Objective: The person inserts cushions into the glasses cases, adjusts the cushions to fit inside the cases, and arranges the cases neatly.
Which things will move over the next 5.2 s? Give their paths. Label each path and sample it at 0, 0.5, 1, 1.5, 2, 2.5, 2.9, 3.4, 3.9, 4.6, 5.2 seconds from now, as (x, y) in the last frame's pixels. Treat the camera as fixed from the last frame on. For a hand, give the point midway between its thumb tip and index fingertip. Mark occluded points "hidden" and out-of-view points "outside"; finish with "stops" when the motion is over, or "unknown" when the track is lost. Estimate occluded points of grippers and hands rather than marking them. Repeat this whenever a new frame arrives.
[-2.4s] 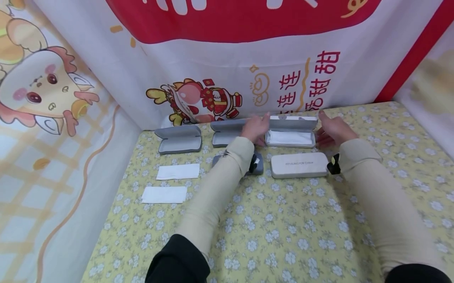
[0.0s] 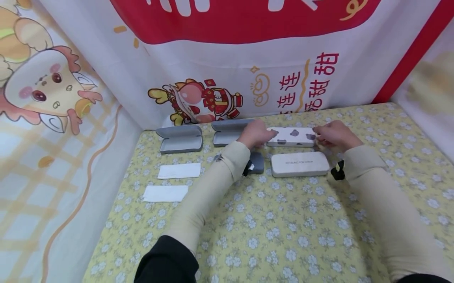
white cloth cushion: (179, 171) (179, 171) (179, 171) (179, 171) (179, 171) (179, 171) (179, 171) (179, 171) (171, 172) (165, 165) (179, 152)
left hand: (266, 135) (239, 142) (226, 148) (211, 152) (186, 157) (165, 163) (158, 164) (159, 167) (158, 169) (154, 162) (165, 148)
right hand: (311, 134) (304, 133) (281, 136) (254, 141) (230, 151) (212, 155) (202, 158) (196, 164) (193, 165) (190, 160) (202, 145)

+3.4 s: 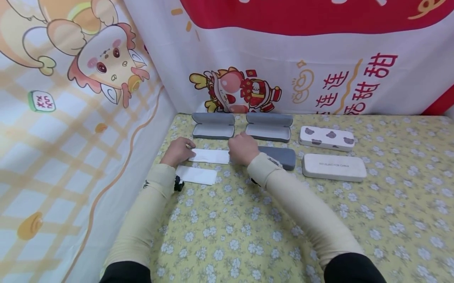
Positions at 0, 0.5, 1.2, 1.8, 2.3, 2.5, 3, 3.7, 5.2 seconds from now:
white cloth cushion: (210, 156) (208, 156) (205, 149) (221, 138) (245, 133) (252, 133) (264, 130) (267, 128) (267, 131)
left hand: (192, 151) (191, 153) (189, 146) (202, 133) (225, 128) (232, 127) (242, 126) (246, 125) (248, 127)
right hand: (229, 152) (225, 153) (225, 148) (238, 134) (260, 130) (268, 129) (281, 127) (286, 128) (287, 131)

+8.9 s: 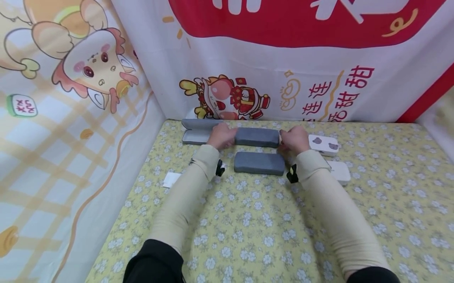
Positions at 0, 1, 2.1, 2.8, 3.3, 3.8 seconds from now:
white cloth cushion: (172, 180) (172, 180) (172, 180) (177, 186) (178, 186) (186, 180)
left hand: (231, 134) (205, 144) (173, 162) (169, 173) (166, 174) (173, 168)
right hand: (278, 138) (252, 137) (206, 163) (200, 182) (203, 180) (206, 171)

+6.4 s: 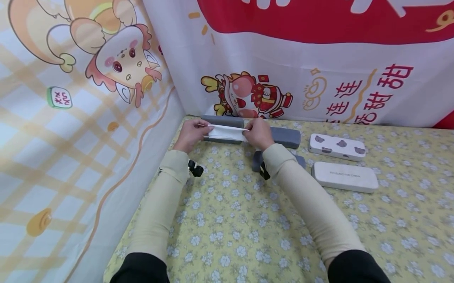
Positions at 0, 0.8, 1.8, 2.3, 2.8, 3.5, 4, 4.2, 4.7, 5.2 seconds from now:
left hand: (208, 127) (204, 123) (205, 129) (204, 127) (205, 129) (207, 130) (200, 127) (192, 127) (198, 122) (198, 122)

